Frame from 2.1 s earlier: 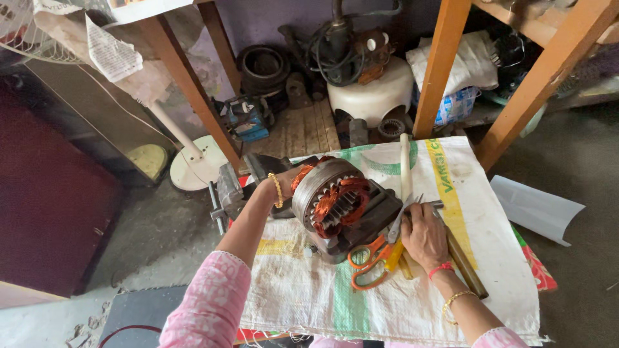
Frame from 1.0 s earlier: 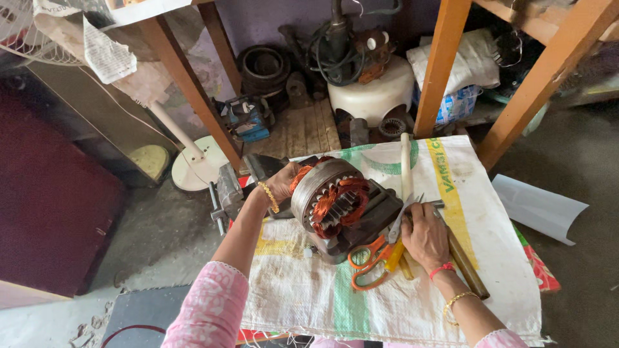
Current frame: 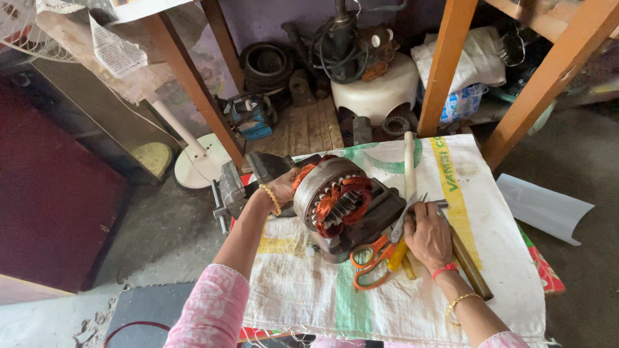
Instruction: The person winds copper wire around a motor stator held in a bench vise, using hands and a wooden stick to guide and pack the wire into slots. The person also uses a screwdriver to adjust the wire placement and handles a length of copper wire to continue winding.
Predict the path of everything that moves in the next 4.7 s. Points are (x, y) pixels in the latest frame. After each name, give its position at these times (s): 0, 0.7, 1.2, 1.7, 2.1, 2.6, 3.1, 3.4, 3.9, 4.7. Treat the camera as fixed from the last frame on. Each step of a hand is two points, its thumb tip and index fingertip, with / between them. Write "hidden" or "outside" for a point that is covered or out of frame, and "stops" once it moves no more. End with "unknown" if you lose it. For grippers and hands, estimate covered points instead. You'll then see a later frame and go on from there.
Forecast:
left hand: (315, 193)/(312, 171) (312, 199)/(309, 181) (303, 195)/(300, 176) (307, 191)/(303, 182) (300, 197)/(293, 180) (301, 197)/(297, 179) (295, 195)/(309, 187) (309, 194)/(301, 186) (309, 196)/(302, 185) (297, 178)/(304, 186)

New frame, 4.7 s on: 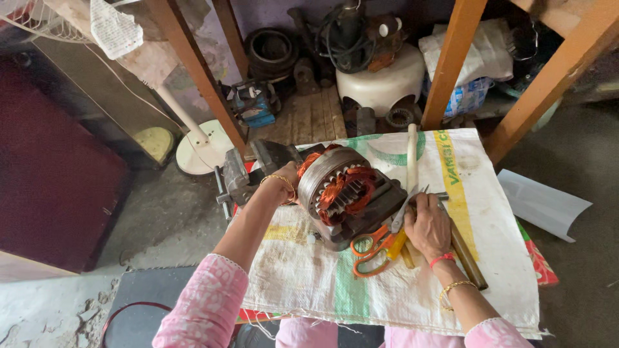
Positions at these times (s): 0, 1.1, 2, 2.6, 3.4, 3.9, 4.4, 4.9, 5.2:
left hand: (301, 166)/(308, 174) (301, 232)/(283, 211) (301, 229)/(281, 210) (300, 230)/(281, 210) (302, 234)/(285, 214) (284, 205)/(278, 200) (320, 181)/(324, 172) (319, 191)/(324, 172) (324, 183)/(328, 171)
right hand: (407, 208)/(415, 202) (407, 205)/(412, 200) (407, 207)/(414, 198) (406, 205)/(414, 198) (408, 206)/(416, 199) (409, 201)/(418, 195) (355, 207)/(355, 184) (348, 209)/(352, 191) (351, 209)/(355, 191)

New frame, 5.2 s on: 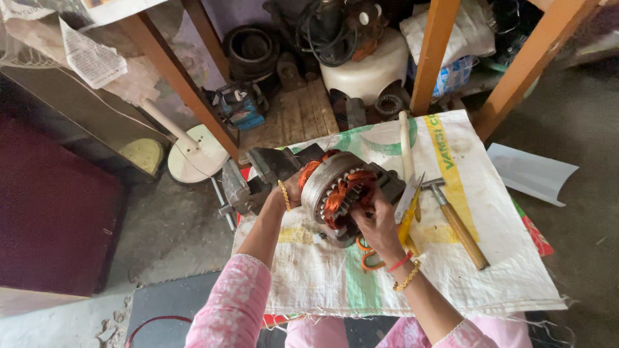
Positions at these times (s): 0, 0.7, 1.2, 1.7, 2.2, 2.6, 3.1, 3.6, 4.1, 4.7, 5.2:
yellow-handled screwdriver: (408, 216) (437, 217) (383, 239) (379, 234) (372, 226) (370, 221) (376, 226) (382, 223) (379, 226) (378, 220) (364, 212)
left hand: (322, 182)/(324, 168) (299, 156)/(310, 155) (318, 179)/(323, 175) (323, 184)/(329, 175) (324, 187)/(329, 180) (324, 187)/(327, 174) (325, 187)/(328, 176) (321, 188)/(323, 165) (321, 186)/(324, 173) (324, 188)/(325, 174) (301, 167)/(307, 152)
right hand: (353, 207)/(354, 189) (431, 222)/(441, 205) (402, 265)/(394, 239) (409, 257)/(395, 236) (406, 254)/(386, 230) (407, 251)/(382, 221) (391, 242)/(375, 218) (393, 243)/(378, 217) (385, 241)/(365, 214) (386, 238)/(372, 216) (387, 237)/(374, 215)

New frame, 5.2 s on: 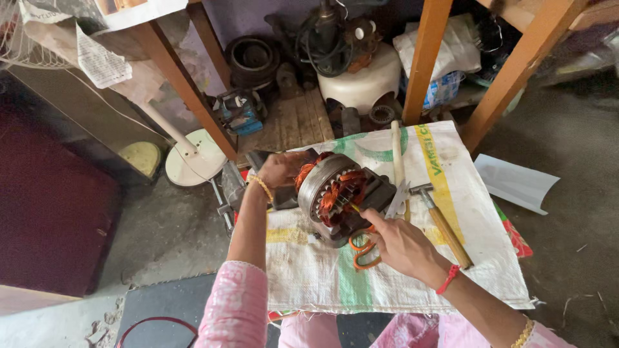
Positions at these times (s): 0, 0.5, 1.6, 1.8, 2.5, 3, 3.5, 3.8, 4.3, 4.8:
yellow-handled screwdriver: (359, 211) (365, 219) (363, 220) (364, 218) (387, 233) (382, 249) (378, 239) (374, 230) (369, 225) (360, 220)
left hand: (300, 171)/(306, 156) (375, 170)/(357, 167) (363, 173)/(360, 167) (364, 171)/(360, 164) (367, 162)/(327, 146) (362, 161)/(340, 167) (347, 160)/(330, 159) (347, 159)/(331, 160) (370, 166)/(355, 157) (360, 166)/(355, 158)
right hand: (380, 237)/(369, 216) (378, 238)/(382, 231) (383, 244)/(383, 235) (382, 242)/(383, 226) (406, 253)/(404, 237) (399, 266)/(395, 248) (394, 257)/(384, 232) (392, 251)/(381, 228) (395, 252)/(380, 228) (382, 246)/(369, 227)

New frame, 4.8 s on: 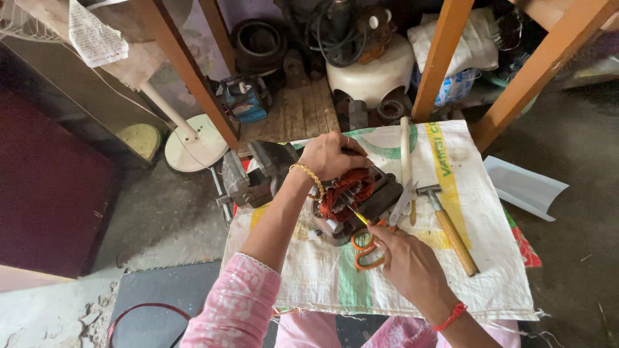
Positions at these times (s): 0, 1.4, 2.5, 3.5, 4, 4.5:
yellow-handled screwdriver: (363, 218) (353, 213) (354, 215) (377, 233) (430, 208) (421, 211)
left hand: (365, 163)/(360, 154) (365, 167)/(362, 158) (364, 164)/(363, 155) (361, 162)/(362, 152) (316, 134)/(316, 122) (235, 256)/(230, 249)
right hand: (383, 246)/(371, 226) (376, 247)/(361, 213) (366, 235)/(359, 216) (390, 253)/(383, 230) (432, 232)/(438, 204) (411, 240)/(416, 225)

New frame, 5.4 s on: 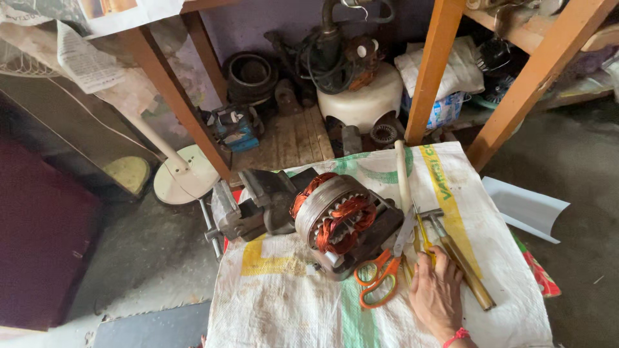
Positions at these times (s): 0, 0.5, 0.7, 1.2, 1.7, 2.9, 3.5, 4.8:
left hand: (258, 297)/(258, 294) (268, 297)/(267, 295) (269, 297)/(268, 296) (269, 300)/(267, 299) (268, 302)/(267, 302) outside outside outside/(127, 291)
right hand: (417, 270)/(422, 255) (416, 272)/(420, 255) (414, 271)/(419, 256) (414, 269)/(420, 258) (415, 271)/(420, 258) (415, 269)/(422, 264) (409, 278)/(420, 242) outside

